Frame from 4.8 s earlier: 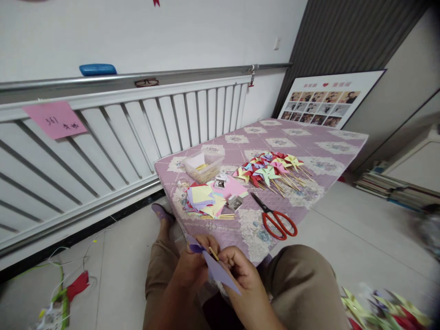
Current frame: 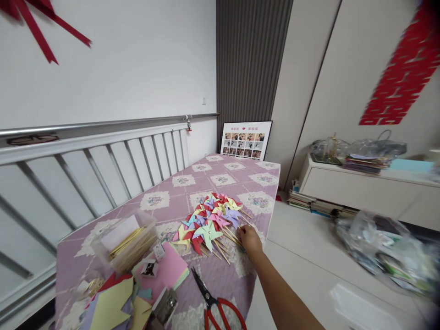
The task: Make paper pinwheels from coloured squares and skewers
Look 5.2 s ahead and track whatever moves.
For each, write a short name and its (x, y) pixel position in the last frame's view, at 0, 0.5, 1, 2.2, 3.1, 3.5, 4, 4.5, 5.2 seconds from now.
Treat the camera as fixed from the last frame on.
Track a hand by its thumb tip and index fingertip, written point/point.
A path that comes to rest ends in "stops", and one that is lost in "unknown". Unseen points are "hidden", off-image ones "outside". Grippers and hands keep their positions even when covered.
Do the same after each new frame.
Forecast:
yellow paper square with diagonal slits: (112, 305) (112, 305) (112, 305) (115, 294) (110, 292) (110, 288) (108, 289) (78, 308) outside
right hand: (241, 229)/(239, 231) (246, 233)/(247, 230) (201, 309)/(200, 305) outside outside outside outside outside outside

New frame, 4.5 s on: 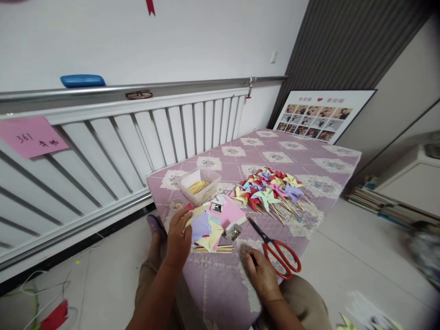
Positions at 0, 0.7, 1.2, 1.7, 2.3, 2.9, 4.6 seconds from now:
yellow paper square with diagonal slits: (195, 215) (228, 274) (226, 273) (226, 282) (224, 286) (218, 290) (220, 288)
left hand: (187, 223)/(193, 213) (212, 278)/(223, 266) (203, 277)/(207, 255) (213, 278)/(219, 273) (215, 283)/(217, 285) (218, 287)/(221, 288) (221, 286)/(223, 285)
right hand: (247, 254)/(244, 252) (253, 286)/(235, 270) (241, 283)/(242, 291) (239, 288)/(236, 287) (233, 292)/(230, 292) (229, 297)/(230, 302) (233, 288)/(233, 291)

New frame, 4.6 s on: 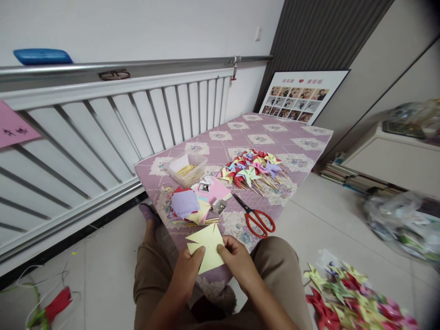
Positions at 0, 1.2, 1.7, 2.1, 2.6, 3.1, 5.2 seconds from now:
red-handled scissors: (253, 215) (253, 215) (253, 215) (253, 215) (254, 214) (252, 221) (231, 284)
right hand: (217, 245)/(217, 248) (216, 241)/(218, 247) (216, 243)/(219, 251) (217, 242)/(219, 250) (251, 223)/(249, 218) (255, 229)/(253, 229) (234, 289)/(229, 289)

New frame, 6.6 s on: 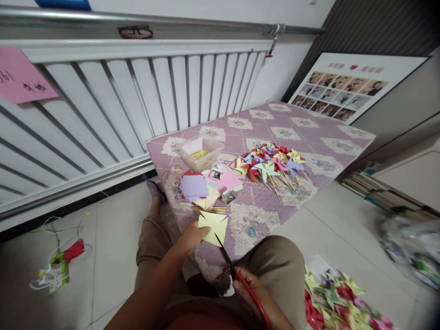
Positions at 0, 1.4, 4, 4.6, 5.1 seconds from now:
yellow paper square with diagonal slits: (212, 227) (209, 238) (196, 216) stops
red-handled scissors: (238, 277) (233, 243) (220, 271) stops
left hand: (211, 228)/(212, 229) (190, 214)/(202, 214) (195, 217)/(198, 212) stops
right hand: (232, 279)/(232, 283) (219, 238)/(222, 230) (216, 279)/(211, 266) (215, 279)/(210, 265) (211, 279)/(206, 269)

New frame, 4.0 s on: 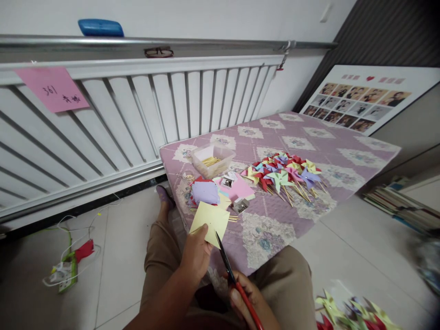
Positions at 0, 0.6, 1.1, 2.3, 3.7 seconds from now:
yellow paper square with diagonal slits: (210, 223) (210, 224) (209, 224) (206, 228) (226, 235)
red-handled scissors: (234, 282) (235, 283) (235, 283) (254, 270) (253, 247)
left hand: (209, 223)/(211, 219) (209, 224)/(213, 219) (208, 224)/(212, 220) (205, 226)/(208, 220) (219, 245)/(223, 235)
right hand: (231, 291)/(225, 277) (230, 290)/(224, 275) (226, 290)/(219, 279) (249, 279)/(242, 262) (239, 241)/(244, 233)

